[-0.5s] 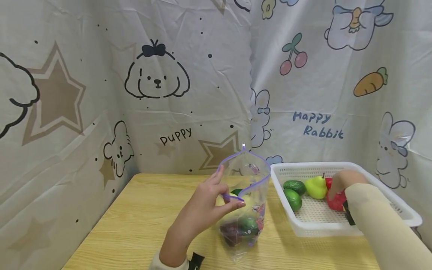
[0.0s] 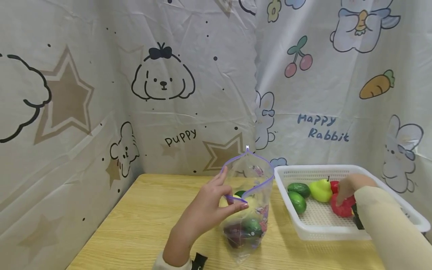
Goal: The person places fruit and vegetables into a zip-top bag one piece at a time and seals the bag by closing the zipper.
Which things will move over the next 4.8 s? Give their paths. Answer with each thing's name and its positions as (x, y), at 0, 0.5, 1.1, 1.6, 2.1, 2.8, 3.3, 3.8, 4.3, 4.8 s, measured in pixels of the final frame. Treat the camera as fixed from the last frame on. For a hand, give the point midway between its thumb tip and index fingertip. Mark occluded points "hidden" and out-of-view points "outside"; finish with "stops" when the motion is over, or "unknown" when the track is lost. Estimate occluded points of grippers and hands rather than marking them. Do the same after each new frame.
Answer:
red pomegranate: (343, 205) (338, 190) (269, 151) (260, 167) (262, 208) stops
green lime-like fruit: (296, 203) (296, 203) (296, 203) (296, 203) (296, 203) (296, 203) (298, 200) (301, 209) (307, 202) (304, 183)
left hand: (233, 205) (233, 205) (239, 206) (237, 204) (236, 204) (236, 204) (235, 203) (234, 203) (233, 194) (226, 186)
right hand: (330, 197) (318, 181) (262, 152) (250, 165) (254, 167) (281, 181) (287, 199) (288, 209) (291, 199) (288, 178)

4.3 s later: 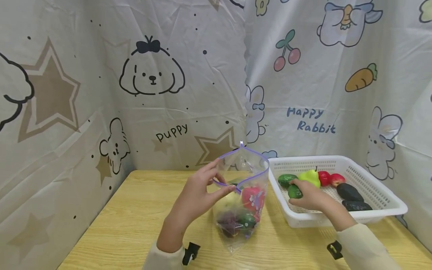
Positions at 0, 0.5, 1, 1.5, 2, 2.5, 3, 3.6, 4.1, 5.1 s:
green lime-like fruit: (295, 192) (291, 174) (276, 157) (255, 159) (251, 158) (249, 153) (248, 159) (235, 208) stops
left hand: (223, 186) (217, 179) (215, 179) (212, 182) (213, 182) (214, 182) (214, 182) (215, 182) (215, 179) (229, 189)
right hand: (281, 190) (277, 170) (261, 153) (240, 155) (236, 156) (233, 151) (233, 156) (236, 160) (274, 147) unknown

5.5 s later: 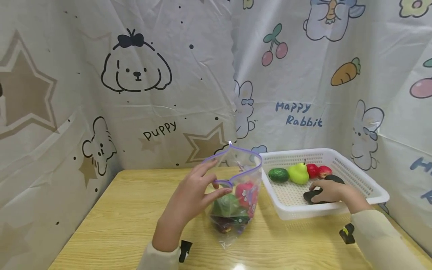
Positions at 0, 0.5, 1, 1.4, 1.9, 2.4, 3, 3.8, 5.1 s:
dark avocado: (317, 197) (299, 165) (266, 149) (239, 155) (239, 164) (234, 159) (219, 178) stops
yellow-green pear: (298, 173) (298, 173) (298, 173) (298, 173) (298, 173) (298, 173) (298, 173) (298, 173) (290, 177)
left hand: (216, 189) (213, 189) (213, 189) (212, 188) (211, 186) (211, 185) (211, 185) (208, 186) (207, 186)
right hand: (302, 194) (287, 161) (258, 147) (233, 153) (229, 161) (225, 155) (240, 147) (285, 167) (280, 175)

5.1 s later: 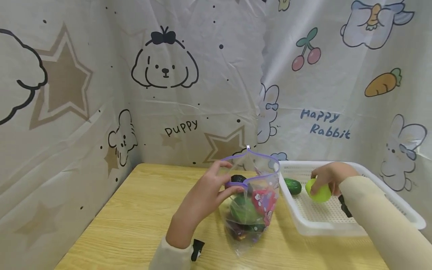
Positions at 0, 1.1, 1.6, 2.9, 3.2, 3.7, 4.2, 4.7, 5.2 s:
yellow-green pear: (319, 190) (264, 162) (244, 186) stops
green lime-like fruit: (292, 187) (292, 187) (292, 187) (292, 187) (292, 187) (294, 186) (302, 190) (304, 193) (304, 193)
left hand: (230, 190) (234, 189) (235, 190) (236, 180) (236, 180) (235, 178) (234, 175) stops
right hand: (302, 185) (246, 159) (254, 157) (283, 166) (282, 175) (282, 188) (288, 186) (290, 191) (291, 192)

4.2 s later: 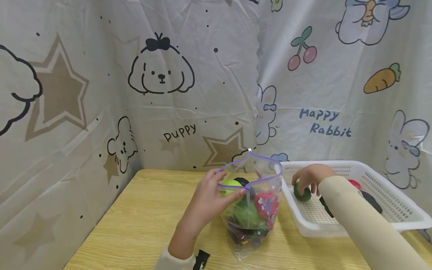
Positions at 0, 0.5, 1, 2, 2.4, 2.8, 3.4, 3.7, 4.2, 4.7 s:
green lime-like fruit: (302, 191) (305, 194) (305, 195) (287, 142) (267, 151) (261, 153) (260, 185) stops
dark avocado: (371, 202) (371, 202) (371, 202) (371, 202) (371, 202) (371, 202) (371, 202) (371, 202) (365, 200) (361, 200)
right hand: (289, 188) (291, 193) (292, 193) (276, 145) (258, 152) (251, 155) (263, 156) (293, 156) (340, 196) (348, 199)

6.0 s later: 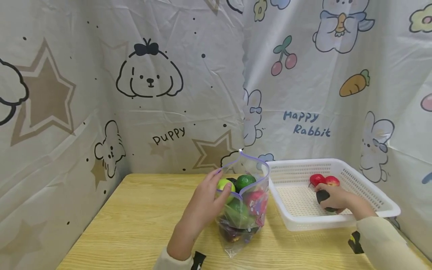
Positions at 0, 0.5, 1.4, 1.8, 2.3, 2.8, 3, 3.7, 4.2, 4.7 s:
dark avocado: (326, 200) (297, 175) (246, 167) (247, 171) (245, 182) (243, 194) (243, 194) hidden hidden hidden
right hand: (309, 196) (283, 168) (236, 164) (236, 166) (241, 167) (251, 173) (250, 173) (254, 167) (248, 175) (261, 171)

